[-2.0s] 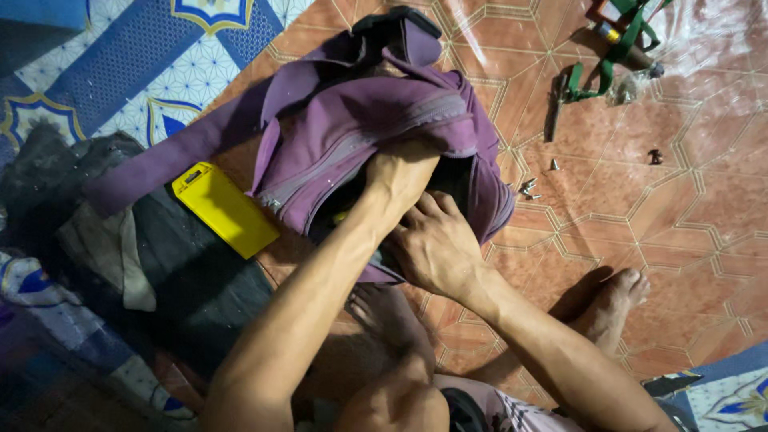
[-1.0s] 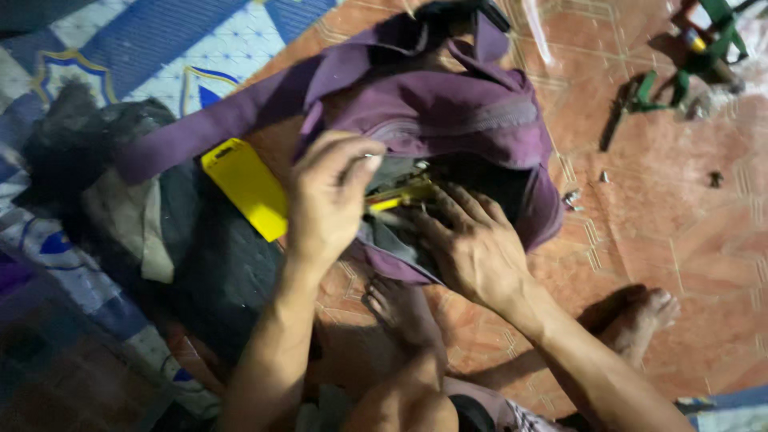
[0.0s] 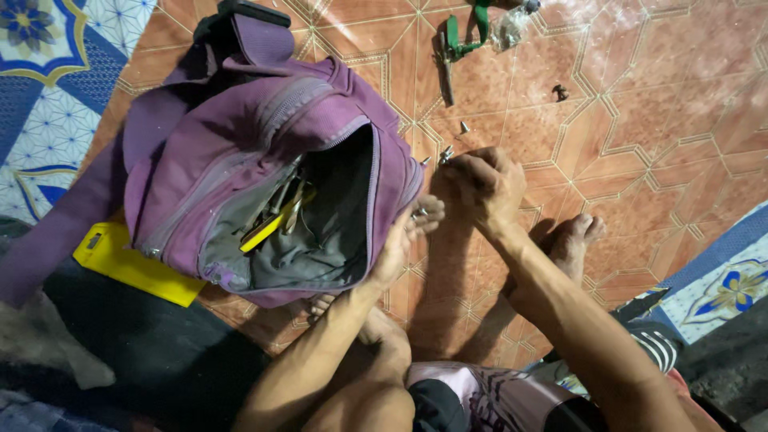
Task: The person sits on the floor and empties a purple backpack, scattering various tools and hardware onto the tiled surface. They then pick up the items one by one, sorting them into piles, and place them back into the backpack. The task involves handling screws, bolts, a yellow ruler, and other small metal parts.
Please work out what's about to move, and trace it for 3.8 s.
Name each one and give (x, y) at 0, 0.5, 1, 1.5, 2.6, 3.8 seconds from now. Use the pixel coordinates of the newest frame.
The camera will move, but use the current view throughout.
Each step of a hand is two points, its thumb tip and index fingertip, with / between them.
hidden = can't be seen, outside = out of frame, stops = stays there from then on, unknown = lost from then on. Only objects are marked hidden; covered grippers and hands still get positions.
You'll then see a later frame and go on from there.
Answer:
purple zip bag: (274, 180) (274, 180) (274, 180) (274, 180) (274, 180) (302, 179)
handful of small screws: (420, 215) (418, 231) (409, 239) (407, 237) (409, 234) hidden
left hand: (406, 207)/(433, 199) (408, 213)/(429, 211) (403, 217)/(420, 226) (403, 220)/(421, 227) (409, 217)/(423, 220) (227, 273)/(184, 241)
right hand: (450, 171)/(454, 161) (459, 187)/(461, 178) (455, 176)/(458, 162) (454, 167)/(462, 143) (443, 183)/(436, 162) (266, 252)/(247, 237)

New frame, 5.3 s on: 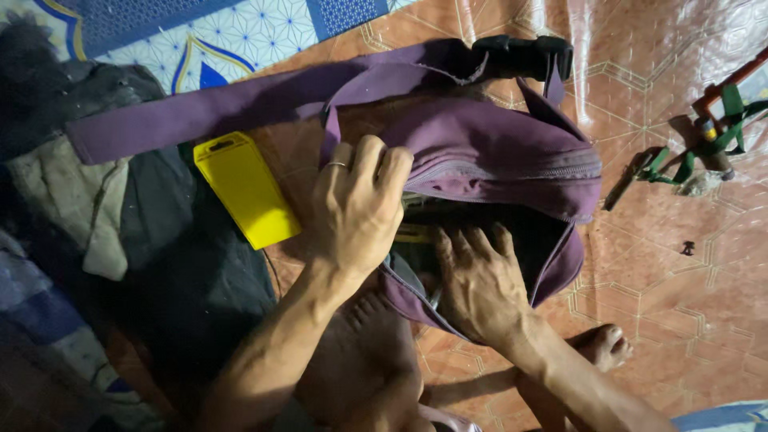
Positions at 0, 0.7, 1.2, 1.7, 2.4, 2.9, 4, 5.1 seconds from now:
purple zip bag: (480, 192) (486, 194) (485, 194) (490, 191) (483, 194) (476, 196) (474, 191) (501, 226)
flat yellow plastic case: (246, 190) (246, 190) (246, 190) (246, 190) (246, 190) (246, 190) (246, 190) (259, 158)
yellow utility knife: (414, 234) (414, 234) (418, 234) (405, 232) (410, 229) (400, 229) (495, 210) (495, 210)
orange drill bit pack: (722, 96) (722, 96) (722, 96) (722, 96) (722, 96) (722, 96) (722, 96) (744, 99)
metal key on green strap: (638, 172) (638, 172) (638, 172) (638, 172) (638, 172) (638, 172) (638, 172) (671, 165)
brown cylindrical tool with green strap: (713, 146) (713, 146) (713, 146) (713, 146) (713, 146) (713, 146) (713, 146) (720, 126)
left hand: (384, 171)/(393, 162) (389, 164)/(402, 154) (382, 162)/(399, 157) (395, 180)/(414, 158) (379, 175)/(398, 152) (386, 186)/(401, 163) (380, 154)/(388, 144) (266, 150)/(222, 122)
right hand: (431, 277)/(444, 226) (430, 271)/(443, 222) (453, 279)/(437, 234) (447, 278)/(416, 246) (447, 264)/(453, 222) (459, 279)/(430, 242) (544, 290)/(583, 246) (688, 126)/outside

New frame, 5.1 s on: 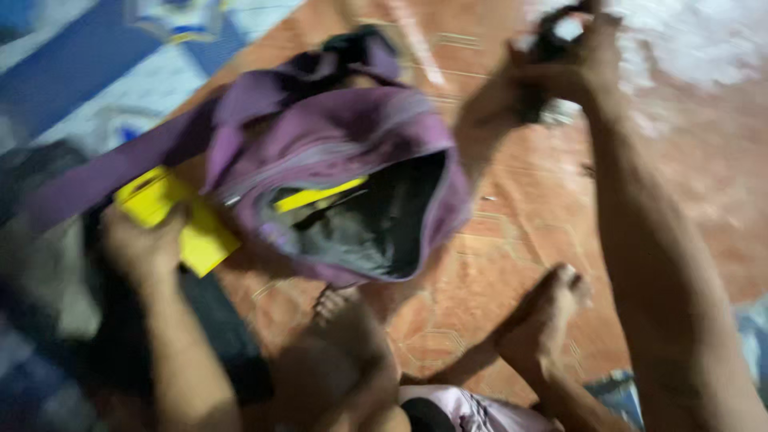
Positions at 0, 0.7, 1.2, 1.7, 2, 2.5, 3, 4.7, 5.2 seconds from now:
purple zip bag: (342, 180) (342, 180) (369, 184) (381, 193) (355, 184) (325, 217) (325, 208) (330, 179) (336, 174)
orange drill bit pack: (564, 30) (421, 247) (334, 214) (334, 214) (334, 214) (334, 214) (334, 214) (334, 214) hidden
metal key on green strap: (532, 102) (508, 119) (481, 137) (445, 145) (506, 154) hidden hidden (350, 198) hidden
brown cylindrical tool with green strap: (558, 58) (469, 137) (370, 224) (370, 224) (370, 224) hidden hidden hidden hidden
left hand: (181, 210)/(134, 199) (360, 236)/(363, 199) (333, 210)/(328, 189) (333, 194)/(328, 170) (287, 169)/(288, 162) (255, 205)/(247, 197) (252, 241)/(234, 226) (280, 224)/(276, 224) unknown
right hand: (516, 65)/(579, 8) (404, 303)/(400, 202) (540, 202)/(489, 200) (459, 154)/(452, 118) (514, 150)/(518, 149) (328, 242)/(306, 229) (316, 230)/(295, 209) (277, 291)/(264, 279) (331, 225)/(316, 196)

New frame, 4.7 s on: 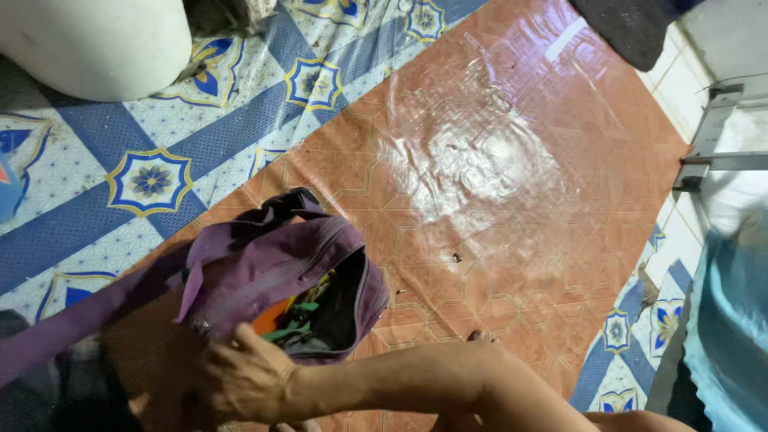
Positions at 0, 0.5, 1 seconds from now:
right hand: (234, 402)/(220, 393) (289, 329)/(275, 305) (396, 212)/(388, 210)

